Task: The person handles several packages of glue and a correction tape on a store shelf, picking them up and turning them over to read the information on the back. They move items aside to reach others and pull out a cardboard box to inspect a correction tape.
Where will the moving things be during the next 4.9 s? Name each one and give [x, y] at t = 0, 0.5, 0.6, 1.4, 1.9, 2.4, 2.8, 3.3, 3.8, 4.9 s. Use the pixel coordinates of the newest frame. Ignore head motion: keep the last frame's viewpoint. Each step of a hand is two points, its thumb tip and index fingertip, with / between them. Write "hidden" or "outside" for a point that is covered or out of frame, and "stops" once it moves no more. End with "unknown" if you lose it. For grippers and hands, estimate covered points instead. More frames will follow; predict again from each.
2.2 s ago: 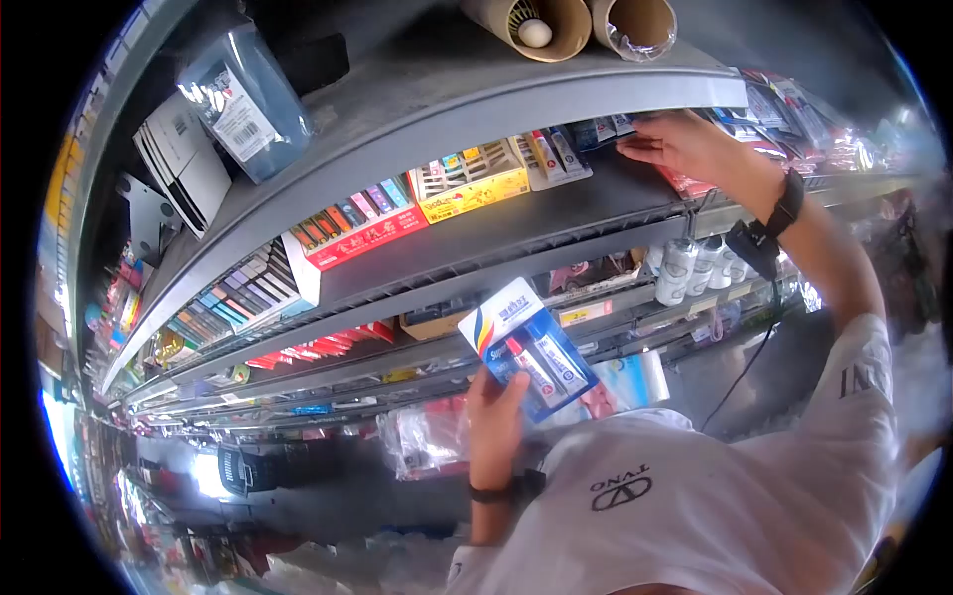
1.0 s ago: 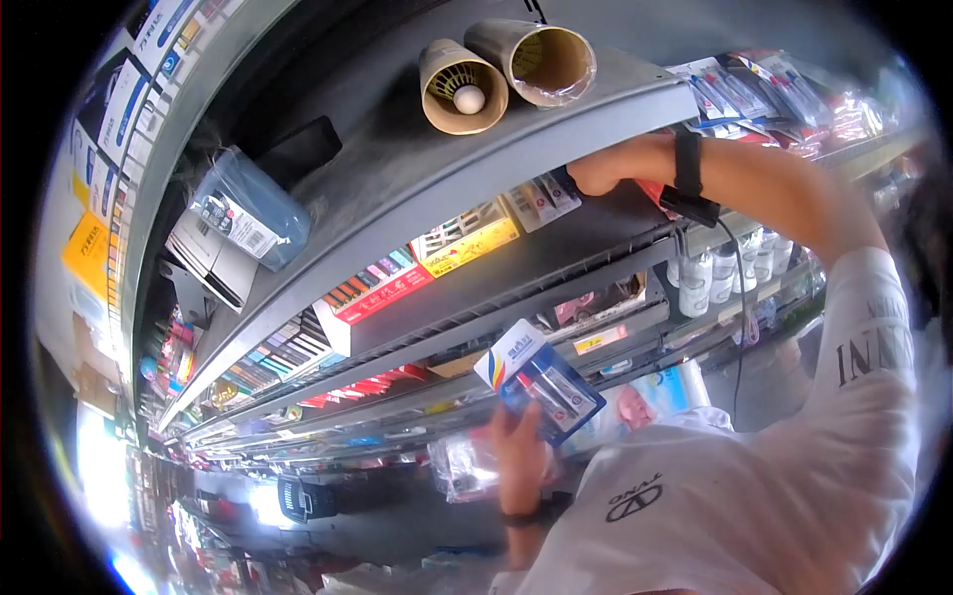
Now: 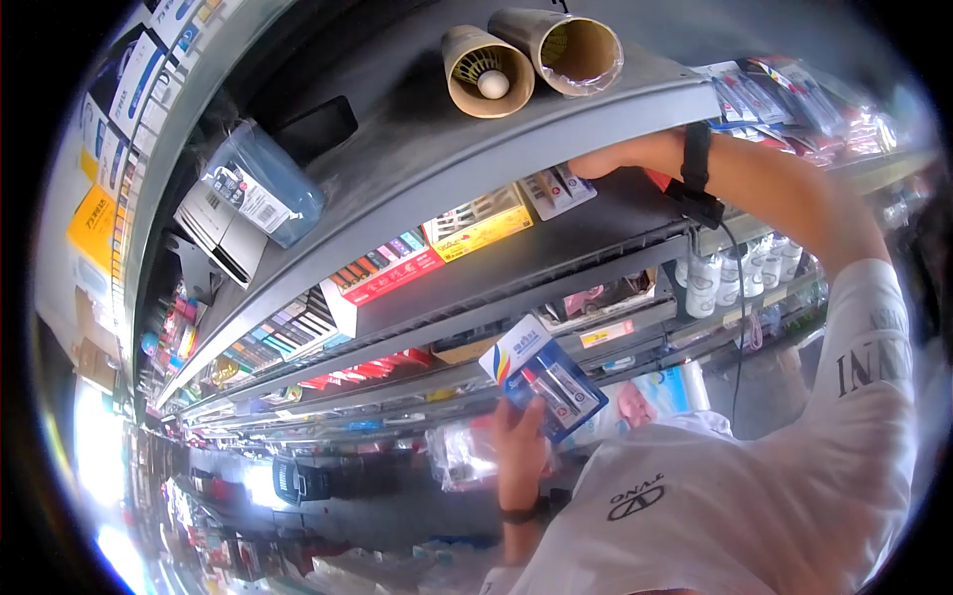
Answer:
blue glue blister pack: [543, 379] [537, 383] [535, 380] [661, 245] [624, 191] [603, 167] [591, 176] [615, 160] stops
left hand: [535, 398]/[532, 386] [532, 403]/[527, 386] [531, 403]/[523, 386] [651, 304]/[639, 275] [617, 232]/[613, 215] [596, 168]/[587, 155] [606, 222]/[594, 194] [695, 300]/[700, 250] unknown
right hand: [570, 154]/[560, 148] [568, 146]/[555, 138] [567, 143]/[554, 136] [703, 284]/[695, 284] [665, 241]/[650, 198] [638, 167]/[634, 162] [630, 189]/[614, 174] [820, 225]/[823, 180] unknown

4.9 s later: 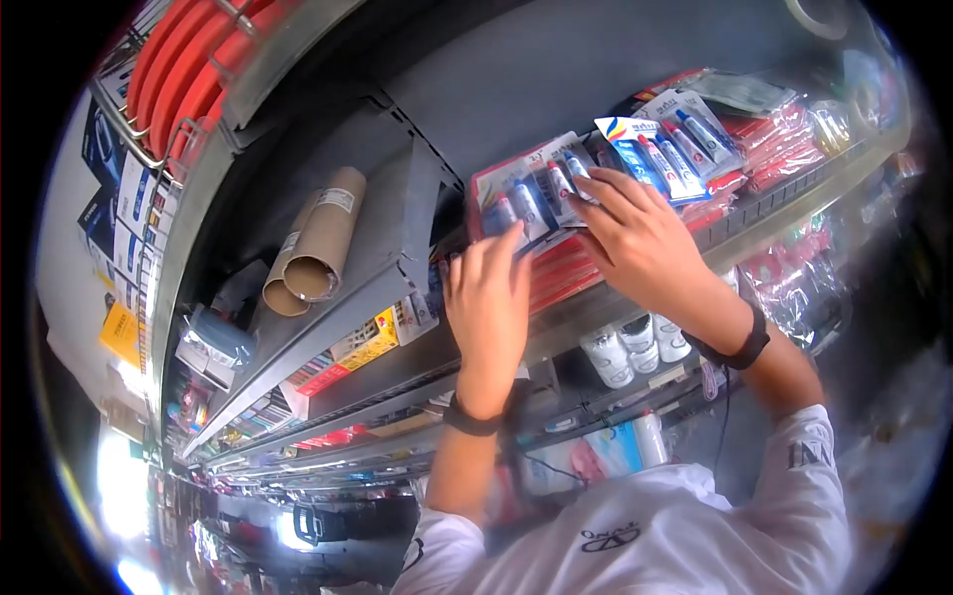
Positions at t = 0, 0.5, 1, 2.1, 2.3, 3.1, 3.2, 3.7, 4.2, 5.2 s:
blue glue blister pack: [514, 216] [481, 302] [445, 352] [599, 329] [594, 332] [642, 249] [628, 236] [558, 223] [682, 360] [551, 181]
white glue blister pack: hidden hidden hidden [685, 206] [683, 207] [679, 183] [687, 179] [685, 184] [678, 185] [705, 250]
white glue blister pack: [566, 178] [554, 182] [514, 204] [618, 191] [618, 191] [583, 208] [567, 198] [558, 174] stops
left hand: [522, 259]/[516, 226] [449, 357]/[448, 322] [419, 396]/[399, 380] [594, 378]/[592, 346] [598, 375]/[600, 348] [629, 299]/[626, 273] [619, 285]/[613, 258] [550, 270]/[531, 233] [656, 371]/[671, 356] [506, 230]/[539, 201]
right hand: [588, 231]/[581, 199] [555, 254]/[545, 208] [555, 262]/[527, 237] [712, 250]/[721, 245] [717, 254]/[727, 244] [719, 235]/[723, 219] [725, 233]/[726, 220] [730, 231]/[733, 219] [725, 227]/[725, 217] [757, 283]/[750, 271]

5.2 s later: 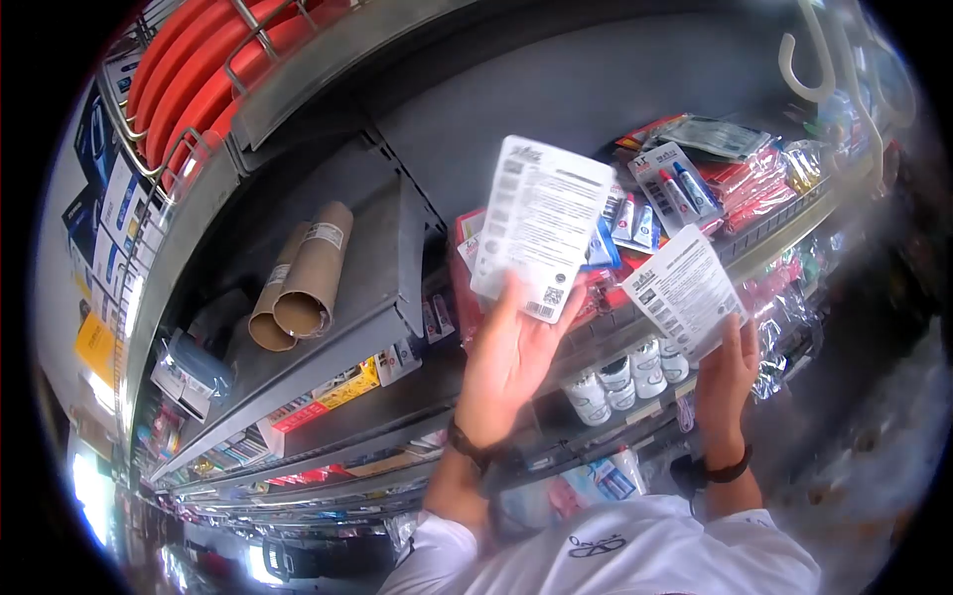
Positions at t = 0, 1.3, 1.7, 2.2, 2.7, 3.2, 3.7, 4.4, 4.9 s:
blue glue blister pack: [542, 228] [518, 352] [488, 383] [438, 441] [416, 449] [423, 446] [375, 454] [424, 418] [432, 459]
white glue blister pack: [685, 292] [659, 197] [691, 235] [553, 431] [515, 420] [537, 421] [576, 366] [560, 389] [531, 425]
left hand: [503, 276]/[533, 248] [491, 393]/[500, 360] [470, 429]/[476, 396] [434, 482]/[415, 486] [417, 488]/[409, 488] [422, 487]/[402, 489] [389, 477]/[399, 451] [421, 471]/[395, 448] [407, 493]/[399, 498]
right hand: [735, 319]/[728, 309] [693, 217]/[691, 205] [732, 272]/[730, 251] [589, 462]/[596, 461] [542, 473]/[530, 480] [571, 456]/[570, 464] [590, 407]/[593, 384] [584, 423]/[595, 391] [561, 465]/[545, 470]

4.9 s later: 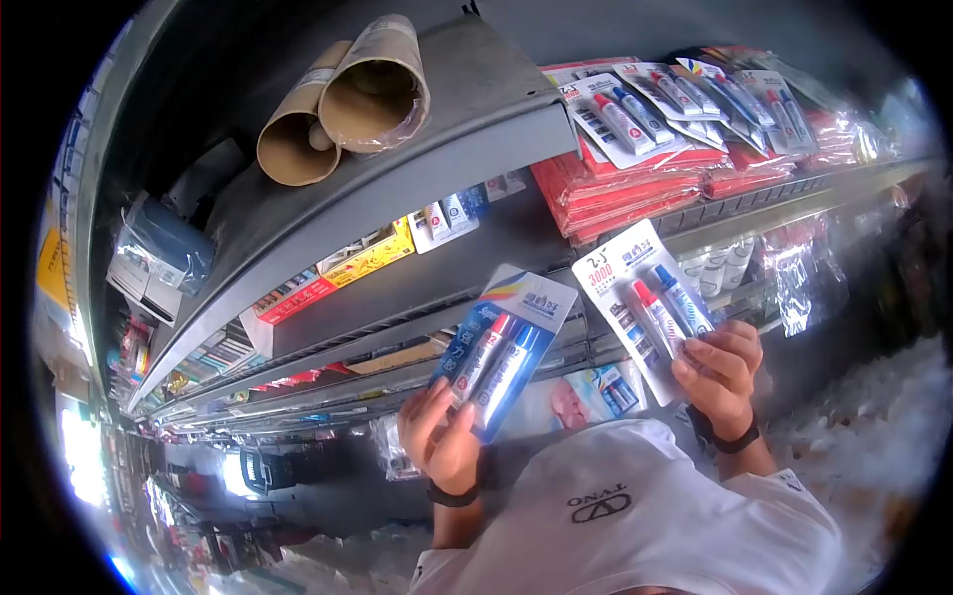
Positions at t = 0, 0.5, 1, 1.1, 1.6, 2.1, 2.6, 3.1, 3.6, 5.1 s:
blue glue blister pack: [500, 351] [504, 342] [475, 294] [462, 249] [487, 191] [476, 196] [478, 200] [478, 200] hidden hidden
white glue blister pack: [649, 309] [658, 306] [658, 307] [663, 308] [683, 320] [686, 322] [654, 347] [432, 260] [401, 250] hidden
left hand: [469, 399]/[469, 408] [463, 393]/[469, 400] [425, 345]/[428, 326] [423, 305]/[429, 280] [518, 221]/[529, 195] [540, 226]/[526, 198] [502, 261]/[491, 224] [374, 404]/[368, 393] [387, 427]/[384, 418] [633, 411]/[637, 400]
right hand: [674, 362]/[675, 366] [684, 348]/[683, 349] [689, 346]/[690, 344] [696, 347]/[697, 346] [714, 355]/[723, 345] [715, 355]/[725, 346] [705, 373]/[712, 367] [518, 281]/[473, 259] [416, 271]/[408, 259] [680, 468]/[678, 470]

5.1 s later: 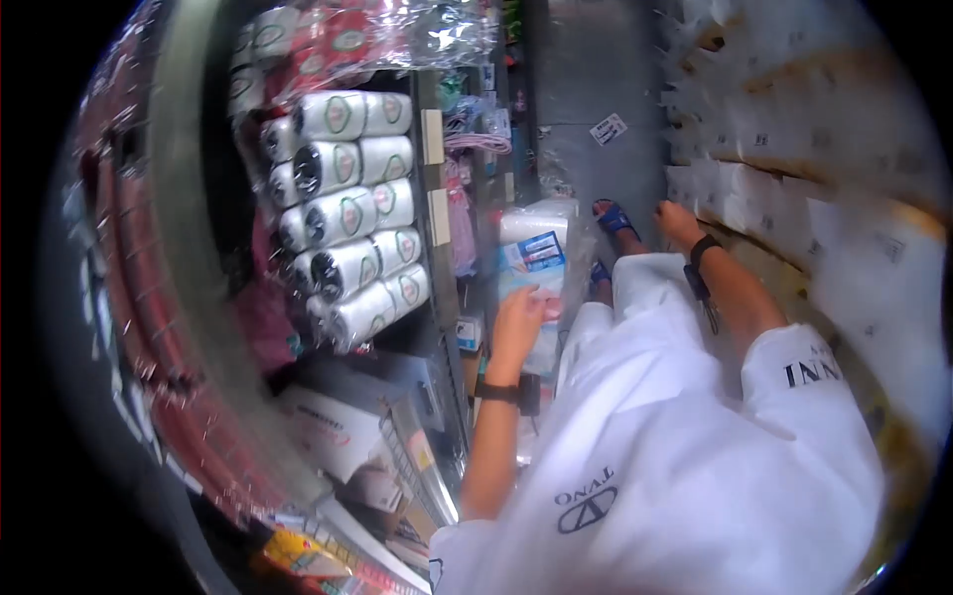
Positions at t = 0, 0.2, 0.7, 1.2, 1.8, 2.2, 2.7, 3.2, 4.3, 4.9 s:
blue glue blister pack: [536, 253] [536, 253] [540, 256] hidden hidden hidden hidden [539, 258] [380, 444] [403, 521]
white glue blister pack: [608, 129] [608, 129] [608, 129] [608, 129] [603, 138] [606, 144] [615, 123] [628, 89] [375, 490] [391, 504]
left hand: [541, 303]/[532, 287] [545, 280]/[523, 261] [549, 261]/[524, 237] [542, 292]/[513, 261] [542, 284]/[514, 260] [540, 284]/[515, 262] [541, 274]/[518, 255] [540, 262]/[524, 243] [400, 468]/[397, 418] [414, 534]/[386, 511]
right hand: [658, 216]/[661, 215] [652, 221]/[656, 222] [623, 208]/[629, 214] [612, 168]/[617, 164] [601, 155]/[610, 133] [604, 162]/[611, 144] [638, 126]/[622, 126] [666, 99]/[636, 91] [465, 464]/[392, 471] [435, 481]/[406, 459]

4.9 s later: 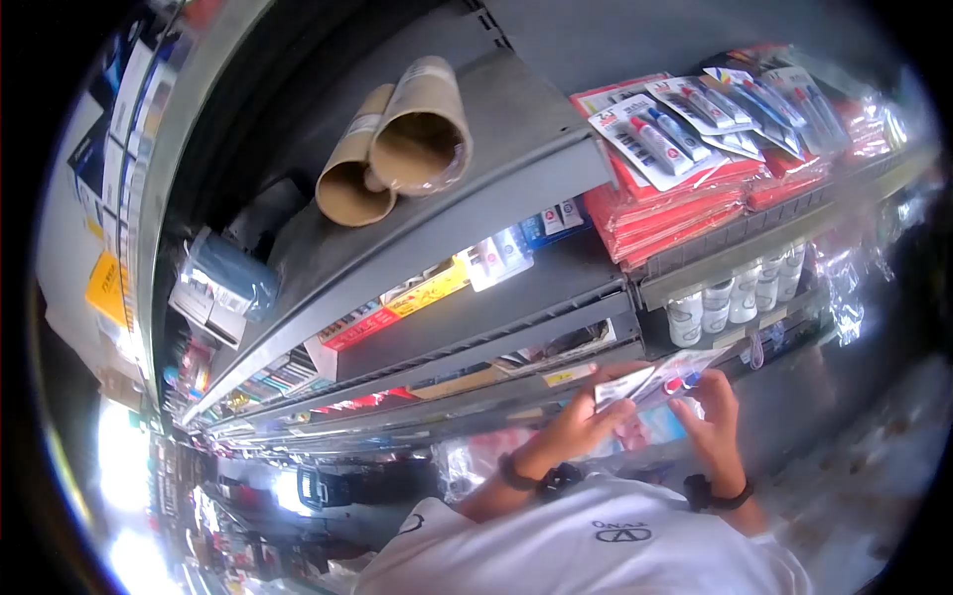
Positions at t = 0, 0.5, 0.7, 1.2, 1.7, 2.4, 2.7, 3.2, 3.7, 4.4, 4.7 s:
blue glue blister pack: [633, 387] [463, 413] [445, 407] [492, 360] [562, 330] [512, 357] [508, 366] [502, 375] [424, 428] [438, 429] [478, 395]
white glue blister pack: [677, 375] [546, 393] [485, 394] [513, 317] [637, 274] [619, 307] [622, 308] [624, 302] [712, 302] [624, 324] [576, 308]
left hand: [630, 401]/[636, 369] [481, 457]/[457, 467] [456, 444]/[443, 443] [456, 403]/[432, 377] [586, 371]/[563, 347] [534, 393]/[519, 375] [533, 405]/[515, 388] [526, 411]/[502, 381] [425, 434]/[463, 430] [440, 447]/[468, 418] [481, 426]/[463, 394]
right hand: [671, 404]/[691, 377] [550, 428]/[570, 403] [485, 434]/[510, 404] [513, 396]/[535, 339] [641, 332]/[643, 285] [642, 344]/[648, 318] [642, 346]/[647, 333] [645, 359]/[647, 329] [714, 324]/[646, 334] [664, 361]/[653, 350] [621, 348]/[621, 325]

